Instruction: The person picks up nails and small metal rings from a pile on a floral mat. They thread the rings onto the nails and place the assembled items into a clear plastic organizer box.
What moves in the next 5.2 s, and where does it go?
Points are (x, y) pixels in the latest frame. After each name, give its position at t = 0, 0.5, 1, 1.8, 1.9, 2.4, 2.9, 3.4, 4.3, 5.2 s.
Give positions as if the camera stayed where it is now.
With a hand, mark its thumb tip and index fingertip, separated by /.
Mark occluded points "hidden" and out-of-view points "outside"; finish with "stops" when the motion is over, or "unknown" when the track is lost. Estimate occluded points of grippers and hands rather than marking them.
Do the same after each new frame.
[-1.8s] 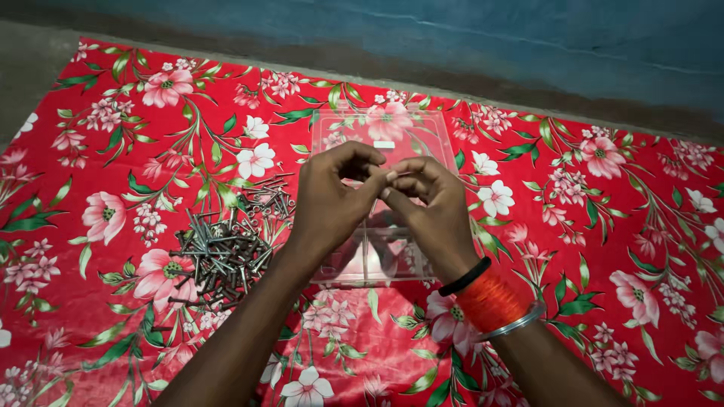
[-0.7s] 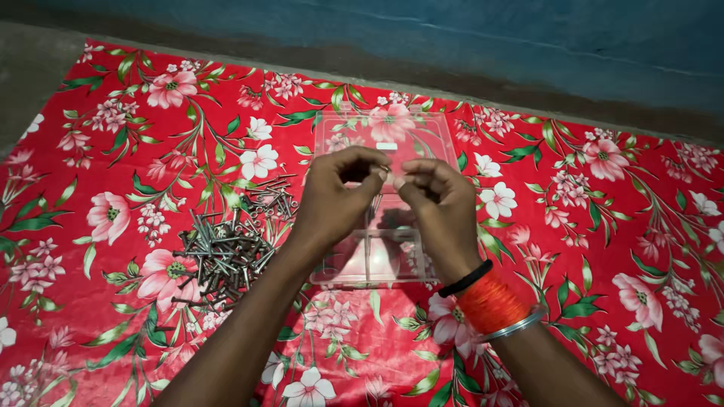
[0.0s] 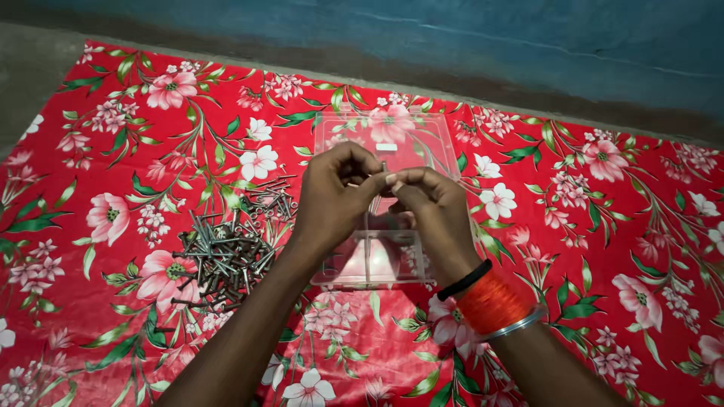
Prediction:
small metal nail: (386, 171) (398, 182) (396, 183) (385, 170) (386, 173) (387, 180) (390, 174) (383, 181) (384, 179) (377, 181)
left hand: (388, 177)/(377, 175) (388, 186)/(386, 177) (390, 189)/(385, 174) (384, 175)/(377, 164) (383, 177)/(382, 167) (387, 183)/(378, 164) (385, 178)/(389, 166) (386, 188)/(392, 161) (386, 183)/(388, 174) (382, 184)/(379, 167)
right hand: (399, 184)/(389, 183) (418, 169)/(399, 181) (416, 180)/(404, 180) (394, 189)/(389, 188) (399, 184)/(393, 187) (403, 182)/(392, 186) (402, 177)/(391, 185) (402, 181)/(392, 187) (407, 176)/(393, 182) (398, 181)/(389, 184)

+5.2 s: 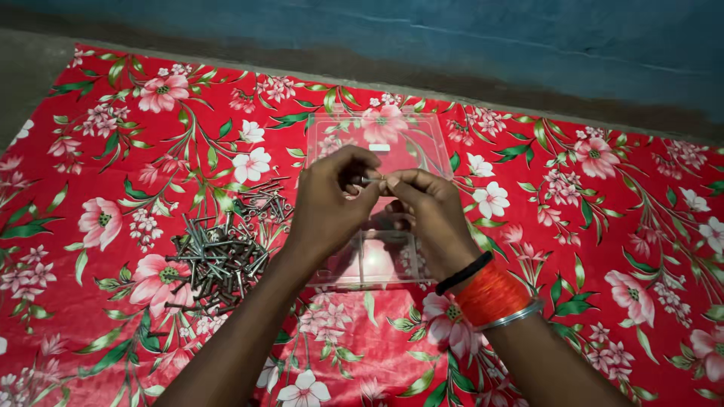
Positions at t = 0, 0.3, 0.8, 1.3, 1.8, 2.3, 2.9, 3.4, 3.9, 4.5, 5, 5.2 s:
small metal nail: (372, 181) (379, 174) (378, 180) (389, 181) (385, 179) (384, 180) (394, 180) (390, 175) (395, 178) (377, 183) (397, 176) (379, 182)
left hand: (377, 184)/(374, 167) (377, 180)/(374, 165) (381, 189)/(390, 163) (375, 174)/(379, 173) (379, 183)/(382, 168) (378, 177)/(380, 172) (378, 175)/(374, 178) (382, 184)/(374, 168) (385, 185)/(393, 171) (380, 167)/(384, 163) (382, 192)/(393, 166) (376, 184)/(388, 175)
right hand: (393, 181)/(384, 184) (390, 187)/(381, 186) (391, 182)/(383, 176) (400, 185)/(402, 169) (400, 182)/(398, 173) (396, 182)/(397, 175) (408, 173)/(398, 170) (391, 194)/(388, 172) (409, 172)/(397, 175) (385, 189)/(378, 183) (404, 179)/(403, 166) (401, 181)/(404, 171)

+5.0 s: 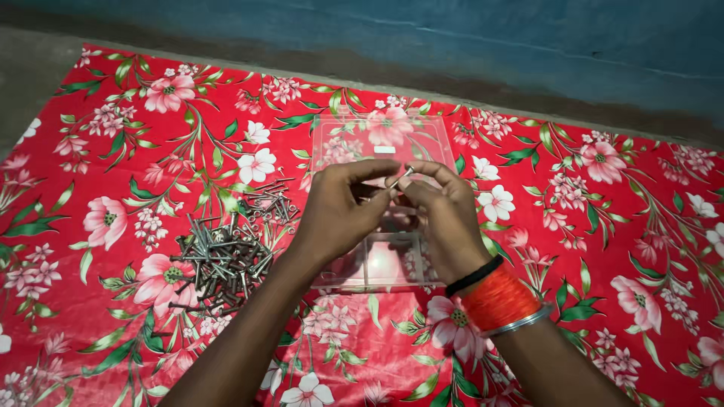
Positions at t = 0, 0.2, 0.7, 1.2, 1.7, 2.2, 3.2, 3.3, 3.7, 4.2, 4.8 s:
small metal nail: (400, 177) (382, 183) (385, 176) (391, 181) (398, 186) (390, 177) (382, 187) (390, 191) (383, 192) (342, 246) (326, 250)
left hand: (385, 193)/(397, 167) (379, 185)/(391, 176) (380, 175)/(382, 162) (398, 194)/(392, 191) (396, 193)/(393, 199) (377, 176)/(379, 171) (379, 202)/(383, 175) (373, 201)/(376, 183) (336, 245)/(325, 243) (316, 206)/(284, 200) (311, 219)/(295, 214)
right hand: (407, 181)/(406, 167) (404, 182)/(407, 173) (391, 194)/(388, 189) (396, 193)/(390, 188) (403, 190)/(397, 175) (404, 183)/(406, 171) (398, 190)/(401, 181) (401, 187)/(405, 181) (394, 199)/(397, 196) (359, 249)/(351, 239) (340, 272)/(332, 243)

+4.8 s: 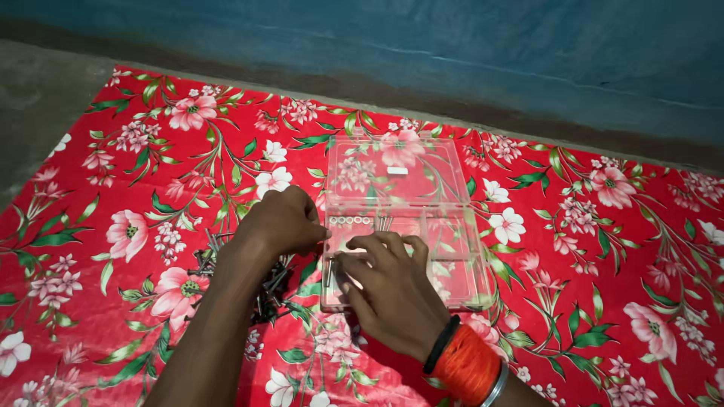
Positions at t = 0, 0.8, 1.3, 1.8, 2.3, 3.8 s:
small metal nail: (334, 271) (331, 277) (332, 274) (329, 273) (330, 286) (330, 286)
left hand: (322, 236)/(306, 231) (319, 239)/(311, 235) (316, 239)/(309, 235) (315, 236)/(311, 233) (318, 240)/(310, 235) (273, 274)/(263, 268)
right hand: (349, 290)/(341, 261) (339, 301)/(340, 294) (339, 299)/(340, 276) (329, 306)/(333, 277) (341, 320)/(346, 257) (379, 264)/(378, 236)

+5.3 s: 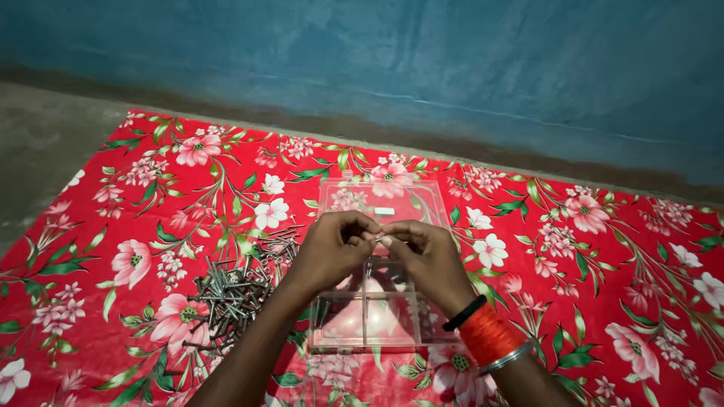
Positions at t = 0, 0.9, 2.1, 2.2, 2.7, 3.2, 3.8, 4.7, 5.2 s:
left hand: (373, 240)/(376, 235) (374, 233)/(372, 222) (378, 240)/(378, 233) (380, 236)/(381, 230) (373, 237)/(372, 225) (371, 235)/(362, 214) (373, 231)/(370, 220) (372, 232)/(374, 219) (380, 241)/(382, 232)

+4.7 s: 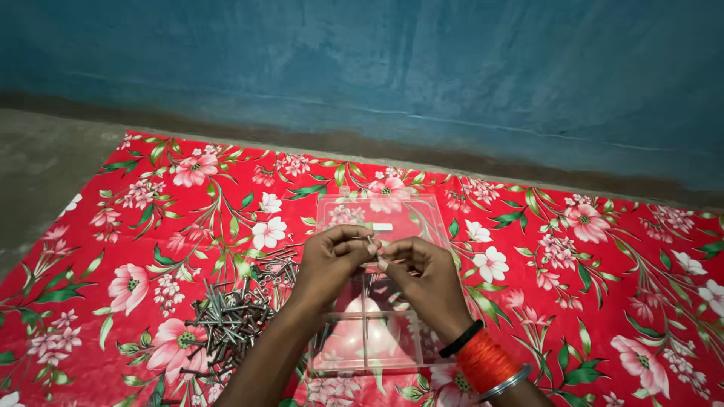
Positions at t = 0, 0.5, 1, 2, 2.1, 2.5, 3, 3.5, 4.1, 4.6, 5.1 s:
left hand: (371, 249)/(372, 235) (379, 258)/(381, 249) (376, 248)/(363, 234) (373, 246)/(368, 232) (371, 244)/(366, 227) (381, 252)/(383, 244) (383, 252)/(385, 247) (378, 247)/(371, 234) (382, 252)/(381, 237) (376, 246)/(369, 228) (378, 249)/(382, 239)
right hand: (386, 266)/(384, 254) (383, 268)/(382, 243) (390, 253)/(384, 249) (393, 251)/(388, 247) (389, 257)/(386, 252) (381, 269)/(387, 240) (388, 257)/(386, 244) (387, 260)/(384, 250) (386, 267)/(381, 236) (385, 260)/(384, 254) (385, 257)/(385, 229)

